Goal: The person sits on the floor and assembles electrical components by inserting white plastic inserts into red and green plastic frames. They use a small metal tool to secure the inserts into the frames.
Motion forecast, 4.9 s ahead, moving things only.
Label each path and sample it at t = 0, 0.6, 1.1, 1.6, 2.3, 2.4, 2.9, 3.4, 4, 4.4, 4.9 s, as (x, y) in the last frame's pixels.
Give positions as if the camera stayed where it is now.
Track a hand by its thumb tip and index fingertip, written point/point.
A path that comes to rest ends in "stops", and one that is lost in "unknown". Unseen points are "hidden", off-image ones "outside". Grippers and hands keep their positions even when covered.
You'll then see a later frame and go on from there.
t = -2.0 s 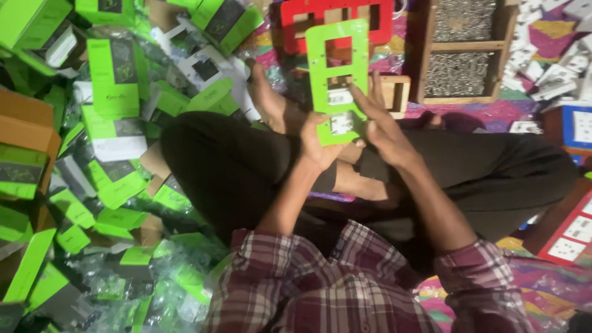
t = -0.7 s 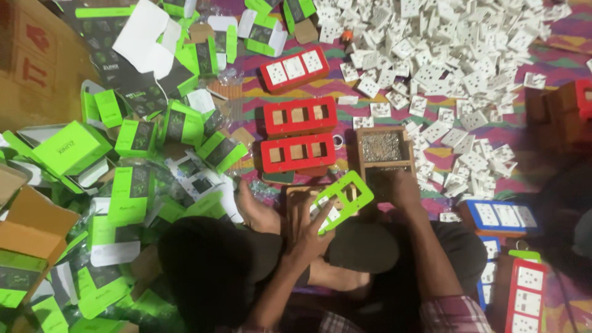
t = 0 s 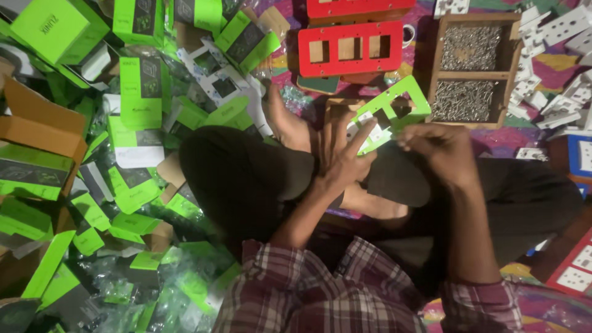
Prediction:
green plastic switch frame: (386, 116) (387, 118) (400, 120) (404, 128) (428, 151) (427, 152) (427, 149) (423, 145) (422, 143) stops
left hand: (371, 150)/(374, 122) (370, 151)/(378, 128) (378, 151)/(382, 132) (384, 149)/(386, 131) (388, 156)/(405, 139) (382, 155)/(407, 139) (376, 157)/(397, 137) (381, 151)/(399, 134) (380, 146)/(394, 129) (374, 145)/(389, 129) (379, 145)/(392, 130)
right hand: (410, 136)/(406, 131) (381, 141)/(397, 130) (481, 61)/(485, 56) (467, 59)/(476, 45) (476, 110)/(463, 118) (482, 108)/(469, 118) (478, 106)/(473, 110) (473, 101)/(467, 108) (470, 100)/(466, 105) (462, 100)/(460, 107) (461, 111)/(458, 119)

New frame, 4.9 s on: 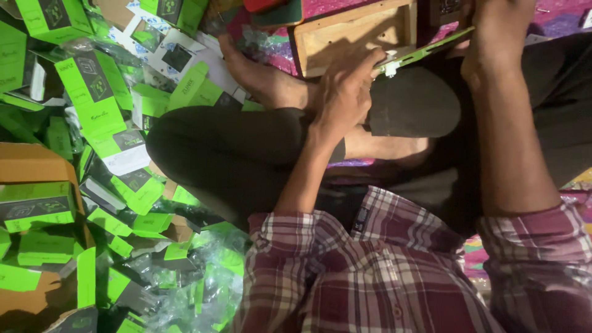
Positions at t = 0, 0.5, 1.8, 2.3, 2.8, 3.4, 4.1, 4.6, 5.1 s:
green plastic switch frame: (424, 52) (390, 17) (383, 11) (387, 23) (387, 26) (387, 29) (394, 29) (399, 33) (387, 27)
left hand: (369, 75)/(381, 50) (351, 55)/(351, 37) (356, 64)/(353, 38) (353, 77)/(350, 48) (357, 76)/(352, 49) (359, 77)/(355, 47) (364, 80)/(361, 47) (363, 83)/(361, 50) (364, 88)/(355, 55)
right hand: outside/(478, 1) (416, 43)/(415, 44) (375, 50)/(377, 45) (374, 62)/(373, 54) (372, 62)/(380, 57) (375, 61)/(377, 59) (386, 50)/(386, 50) (391, 51)/(398, 41) (384, 46)/(389, 38)

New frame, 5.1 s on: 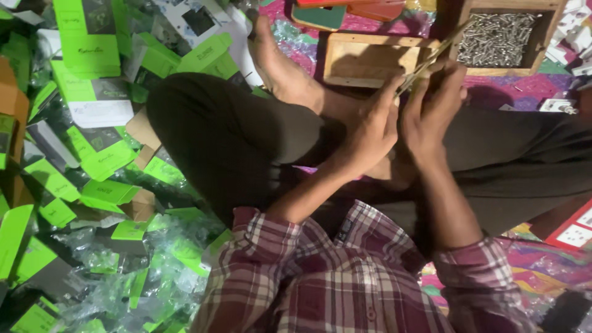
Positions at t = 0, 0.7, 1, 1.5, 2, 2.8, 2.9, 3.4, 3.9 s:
green plastic switch frame: (431, 58) (403, 64) (404, 69) (405, 88) (414, 70) (397, 118) (396, 113) (414, 99) (414, 96)
white plastic switch insert: hidden hidden hidden hidden hidden (398, 129) (398, 123) (408, 104) (407, 102)
left hand: (392, 106)/(396, 74) (387, 104)/(387, 77) (387, 110)/(391, 81) (402, 115)/(397, 80) (405, 111)/(390, 44) (391, 142)/(422, 80) (390, 139)/(418, 77) (409, 127)/(404, 83) (406, 120)/(399, 80)
right hand: (422, 74)/(430, 68) (405, 81)/(415, 70) (411, 79)/(425, 66) (417, 86)/(429, 80) unknown

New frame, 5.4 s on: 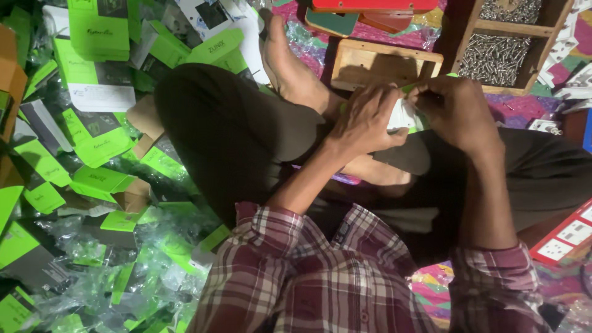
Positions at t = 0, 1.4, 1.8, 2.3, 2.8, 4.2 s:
green plastic switch frame: (409, 107) (412, 70) (397, 72) (395, 70) (396, 71) (400, 70)
white plastic switch insert: (405, 114) (405, 74) (398, 72) (394, 71) (397, 72) (400, 71)
left hand: (403, 127)/(398, 92) (389, 111)/(391, 70) (377, 100)/(403, 91) (375, 97)/(396, 90) (381, 99)/(394, 89) (383, 97)/(404, 86)
right hand: (415, 98)/(415, 87) (519, 13)/(518, 11) (417, 75)/(417, 73) (415, 73)/(419, 67) (413, 72)/(419, 68) (414, 78)/(418, 74)

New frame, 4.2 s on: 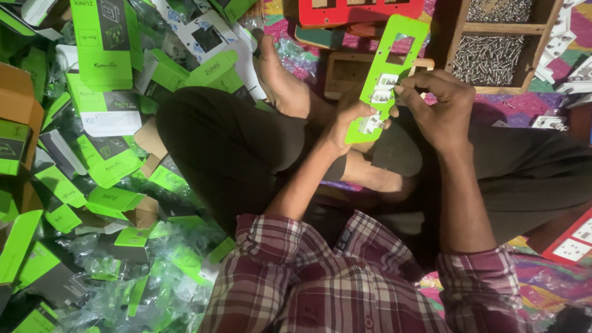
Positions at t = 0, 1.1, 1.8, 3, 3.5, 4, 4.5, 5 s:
green plastic switch frame: (387, 80) (386, 80) (375, 78) (368, 78) (397, 75) (387, 73) (386, 75) (393, 73)
white plastic switch insert: (388, 81) (386, 82) (375, 78) (366, 77) (389, 89) (382, 84) (379, 83) (385, 81)
left hand: (372, 107)/(394, 95) (367, 107)/(394, 96) (353, 102)/(389, 88) (345, 101)/(380, 86) (383, 116)/(385, 70) (376, 111)/(387, 69) (377, 114)/(385, 71) (384, 112)/(401, 86)
right hand: (401, 88)/(404, 83) (400, 90)/(407, 86) (440, 99)/(410, 94) (417, 111)/(388, 69) (468, 60)/(472, 47) (463, 68)/(464, 63) (393, 98)/(394, 92) (401, 95)/(404, 85)

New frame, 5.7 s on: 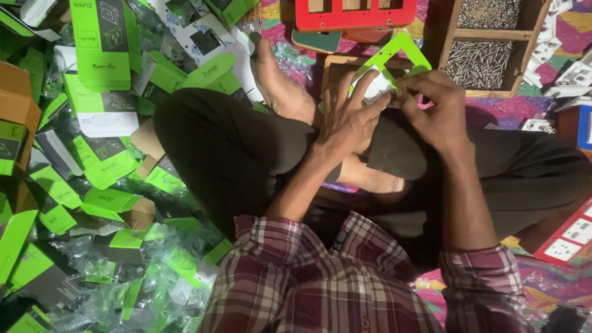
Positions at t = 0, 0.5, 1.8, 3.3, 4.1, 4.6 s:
green plastic switch frame: (384, 78) (385, 81) (392, 76) (400, 73) stops
white plastic switch insert: (378, 83) (380, 90) (385, 81) (395, 85) (394, 84) (390, 87)
left hand: (375, 117)/(387, 97) (375, 123)/(378, 117) (379, 115)/(389, 92) (372, 104)/(377, 73) stops
right hand: (403, 95)/(401, 82) (390, 103)/(396, 90) (462, 8)/outside (434, 46)/(439, 57) (402, 91)/(406, 87) (393, 89)/(398, 85)

